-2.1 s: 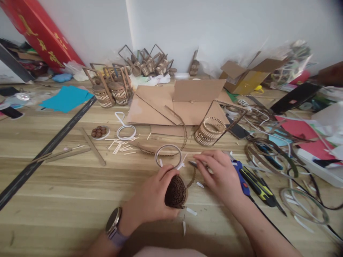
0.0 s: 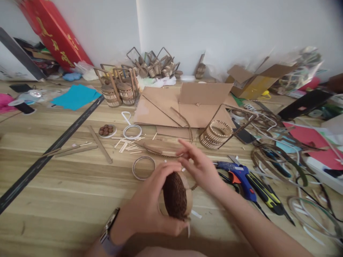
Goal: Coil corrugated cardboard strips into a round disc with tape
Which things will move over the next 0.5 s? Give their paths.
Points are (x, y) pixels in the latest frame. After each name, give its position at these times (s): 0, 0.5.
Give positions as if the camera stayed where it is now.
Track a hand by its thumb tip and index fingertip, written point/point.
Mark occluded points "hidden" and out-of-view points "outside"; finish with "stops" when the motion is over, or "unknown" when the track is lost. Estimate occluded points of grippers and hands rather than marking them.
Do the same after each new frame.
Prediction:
coiled corrugated cardboard disc: (177, 196) (176, 183)
left hand: (187, 225)/(182, 171) (190, 208)/(177, 162)
right hand: (180, 160)/(175, 141) (198, 186)/(195, 186)

